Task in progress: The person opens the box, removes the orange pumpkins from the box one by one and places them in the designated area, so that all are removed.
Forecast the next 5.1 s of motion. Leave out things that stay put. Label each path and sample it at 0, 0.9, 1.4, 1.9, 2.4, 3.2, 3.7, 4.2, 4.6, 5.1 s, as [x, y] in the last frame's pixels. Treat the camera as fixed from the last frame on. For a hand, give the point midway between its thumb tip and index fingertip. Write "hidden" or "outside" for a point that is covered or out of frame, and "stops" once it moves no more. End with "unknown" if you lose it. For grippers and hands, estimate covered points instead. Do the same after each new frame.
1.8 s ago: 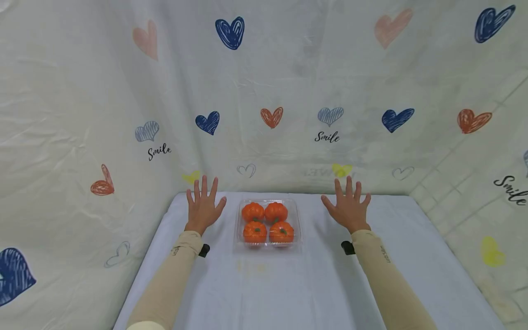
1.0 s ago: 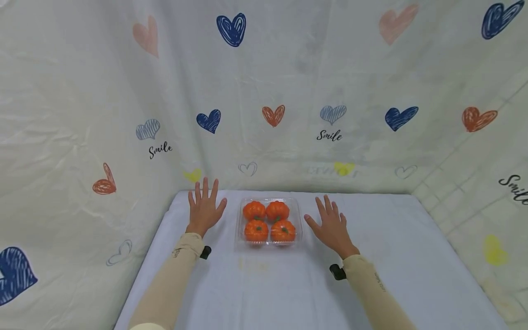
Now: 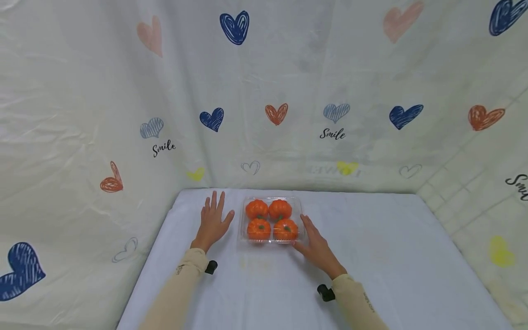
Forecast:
left hand: [235, 204] [256, 231] [252, 231] [249, 232] [247, 231] [258, 233] [258, 236] [258, 239] stops
right hand: [303, 230] [301, 232] [301, 232] [306, 230] [309, 229] [312, 190] [311, 169] [311, 182] [311, 190] [302, 192]

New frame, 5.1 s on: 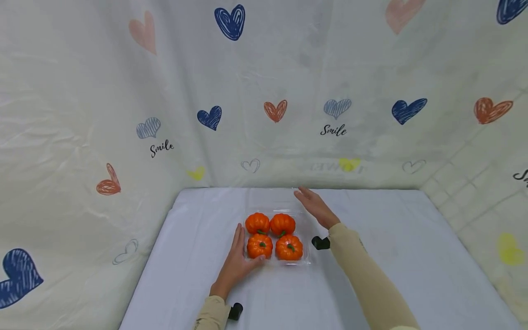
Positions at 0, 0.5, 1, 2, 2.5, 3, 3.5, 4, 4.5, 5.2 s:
small orange pumpkin: [282, 225] [282, 225] [280, 222] [284, 217] [292, 213] [307, 212] [319, 216] [319, 221] stops
right hand: [303, 190] [281, 209] [282, 223] [288, 214] [300, 207] [320, 205] [334, 209] [335, 215] [337, 217] [332, 205]

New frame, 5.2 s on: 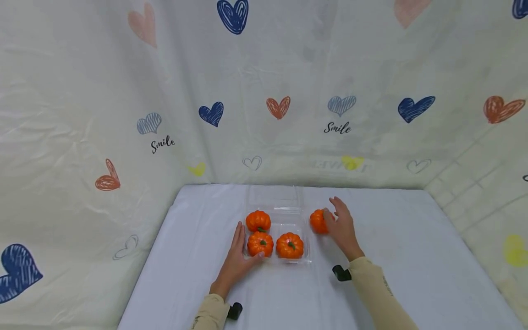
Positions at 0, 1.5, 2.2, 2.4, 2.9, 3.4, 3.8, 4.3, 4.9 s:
small orange pumpkin: [290, 246] [286, 245] [286, 239] [291, 236] [308, 236] [326, 237] [325, 241] [325, 246] [324, 246]
right hand: [335, 204] [288, 244] [288, 237] [293, 233] [312, 230] [331, 232] [331, 238] [330, 243] [330, 235]

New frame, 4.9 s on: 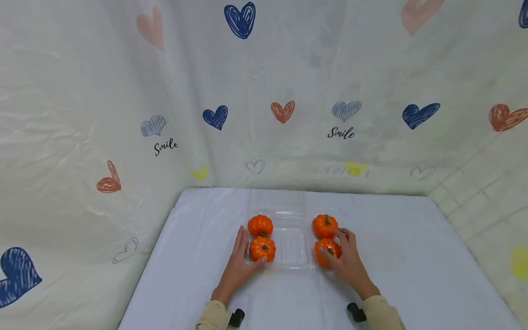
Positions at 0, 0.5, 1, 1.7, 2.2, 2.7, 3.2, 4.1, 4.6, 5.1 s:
small orange pumpkin: [260, 226] [260, 226] [260, 226] [260, 226] [259, 226] [259, 227] [261, 223] [276, 221] [291, 217] [305, 215]
right hand: [333, 240] [320, 219] [294, 209] [274, 212] [262, 219] [263, 225] [265, 221] [284, 214] [302, 210] [318, 207]

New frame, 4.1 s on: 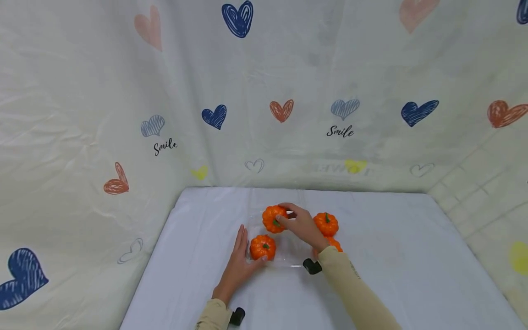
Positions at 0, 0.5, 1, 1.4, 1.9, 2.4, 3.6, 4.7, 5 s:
small orange pumpkin: [276, 219] [291, 216] [304, 214] [318, 211] [332, 212] [346, 215] [351, 224] stops
right hand: [283, 212] [301, 208] [317, 205] [332, 204] [348, 205] [363, 209] [369, 219] [378, 221] [379, 216]

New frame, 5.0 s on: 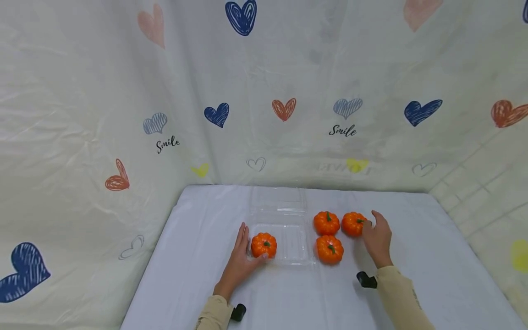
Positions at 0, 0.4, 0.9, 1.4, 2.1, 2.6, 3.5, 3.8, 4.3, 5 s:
small orange pumpkin: [264, 246] [264, 246] [264, 246] [264, 246] [264, 246] [264, 245] [269, 239] [273, 238] [282, 234] [297, 231]
right hand: [380, 216] [362, 206] [328, 207] [300, 212] [276, 228] [269, 238] [275, 233] [280, 231] [291, 229] [307, 225]

